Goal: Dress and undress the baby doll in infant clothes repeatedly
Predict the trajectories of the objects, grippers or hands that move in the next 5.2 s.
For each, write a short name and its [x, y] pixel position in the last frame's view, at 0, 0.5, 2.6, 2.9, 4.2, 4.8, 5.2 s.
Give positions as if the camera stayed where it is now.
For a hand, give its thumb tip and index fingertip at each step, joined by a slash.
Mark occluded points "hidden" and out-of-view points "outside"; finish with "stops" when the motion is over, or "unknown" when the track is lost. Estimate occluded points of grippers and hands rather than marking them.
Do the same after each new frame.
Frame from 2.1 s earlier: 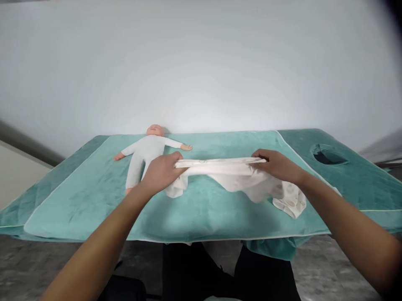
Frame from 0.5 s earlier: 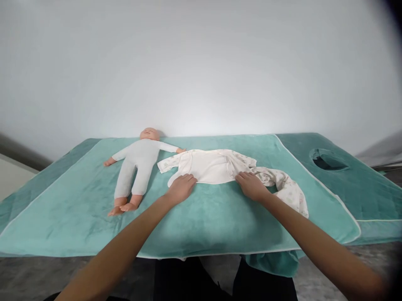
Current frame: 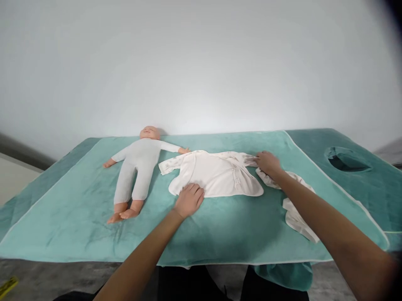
left hand: [204, 194]/[204, 193] [202, 193]/[202, 192] [191, 175]/[186, 171] [193, 185]/[194, 183] [238, 146]/[236, 147] [246, 172]/[244, 171] [250, 194]/[255, 188]
right hand: [256, 155]/[258, 155] [213, 175]/[207, 171] [203, 171]/[200, 165] [201, 176]/[199, 168] [259, 152]/[261, 154] [249, 161]/[246, 157] [253, 160]/[251, 159]

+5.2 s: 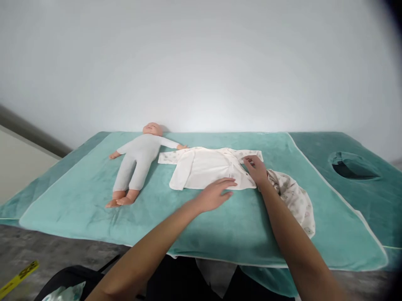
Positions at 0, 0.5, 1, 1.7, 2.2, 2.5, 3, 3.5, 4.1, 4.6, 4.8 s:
baby doll with white body: [141, 150] [141, 150] [143, 153] [195, 168] [202, 175] [208, 179] [215, 174] [218, 174] [212, 172] [204, 167] [201, 169]
white patterned baby shirt: [210, 168] [203, 169] [203, 169] [203, 169] [203, 169] [199, 173] [196, 172] [197, 172] [199, 171] [215, 167] [215, 168]
right hand: [246, 160]/[245, 159] [225, 160]/[221, 159] [152, 143]/[153, 144] [207, 158]/[206, 157] unknown

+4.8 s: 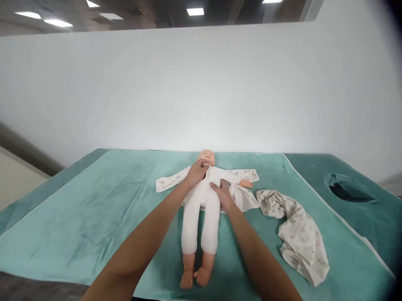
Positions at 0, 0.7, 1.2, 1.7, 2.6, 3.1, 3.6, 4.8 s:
baby doll with white body: [204, 191] [204, 187] [205, 187] [206, 187] [200, 181] [200, 182] [196, 181] [200, 189]
white patterned baby shirt: [219, 190] [218, 186] [220, 190] [222, 192] [233, 182] [226, 186] [234, 178] [191, 206]
left hand: [209, 167]/[210, 165] [187, 199]/[188, 198] [202, 211]/[201, 201] [203, 208]/[205, 210] [228, 175]/[235, 167] [224, 173]/[229, 172] [222, 171]/[224, 170] [194, 186]/[209, 181]
right hand: [211, 183]/[214, 177] [217, 181]/[216, 174] [218, 182]/[216, 175] [219, 182]/[217, 175] [215, 188]/[213, 181] [233, 180]/[237, 181] [248, 168]/[245, 171] [219, 201]/[216, 195]

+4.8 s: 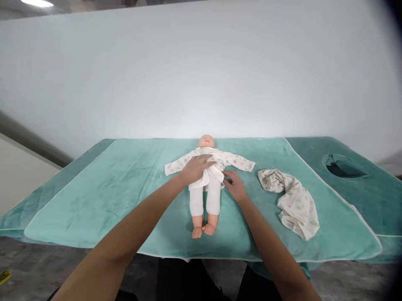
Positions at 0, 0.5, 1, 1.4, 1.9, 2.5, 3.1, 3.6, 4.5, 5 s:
white patterned baby pants: [294, 199] [294, 199] [262, 189] [220, 176] [191, 175] [198, 203] [213, 217] [206, 220] [198, 221] [203, 249]
left hand: [201, 168]/[215, 163] [199, 176]/[204, 177] [201, 180]/[205, 179] [215, 187]/[209, 163] [200, 184]/[194, 163] [177, 173]/[184, 169] [215, 198]/[210, 185] [212, 176]/[212, 171] [198, 187]/[199, 179] [213, 231]/[208, 232]
right hand: [224, 180]/[222, 174] [239, 196]/[237, 190] unknown

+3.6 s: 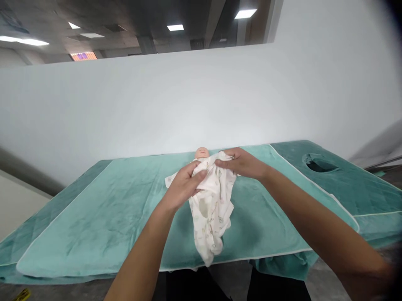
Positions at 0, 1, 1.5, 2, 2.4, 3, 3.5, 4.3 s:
white patterned baby shirt: [199, 166] [199, 166] [199, 166] [199, 166] [199, 166] [199, 166] [199, 166] [212, 167]
white patterned baby pants: [212, 203] [204, 211] [210, 247] [213, 248] [209, 233] [213, 212] stops
left hand: [212, 174]/[211, 172] [201, 187]/[201, 182] [217, 229]/[213, 231] [215, 227]/[218, 224] [213, 200]/[213, 200] [208, 181]/[209, 179] [209, 183]/[209, 179] [206, 183]/[206, 180]
right hand: [213, 166]/[215, 171] [207, 199]/[201, 198] [222, 223]/[224, 227] [221, 222]/[216, 223] [223, 207]/[224, 210] [222, 186]/[221, 185] [229, 181]/[226, 174] [241, 181]/[243, 180]

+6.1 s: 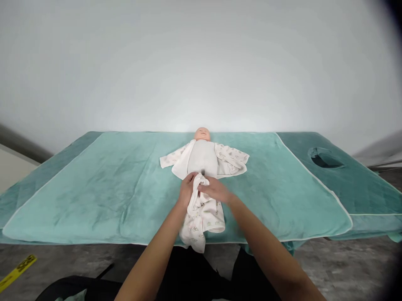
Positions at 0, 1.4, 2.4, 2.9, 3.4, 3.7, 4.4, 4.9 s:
left hand: [201, 177]/[200, 176] [196, 183]/[197, 187] [196, 189]/[190, 195] [195, 188]/[191, 190] [195, 188]/[196, 188] [192, 189]/[195, 188] [190, 188]/[193, 185] [196, 188]/[197, 184]
right hand: [196, 186]/[197, 183] [216, 179]/[211, 179] [202, 194]/[198, 185] [211, 184]/[206, 177] [202, 200]/[199, 188] [205, 192]/[202, 186] [197, 202]/[196, 189] [206, 187]/[203, 182]

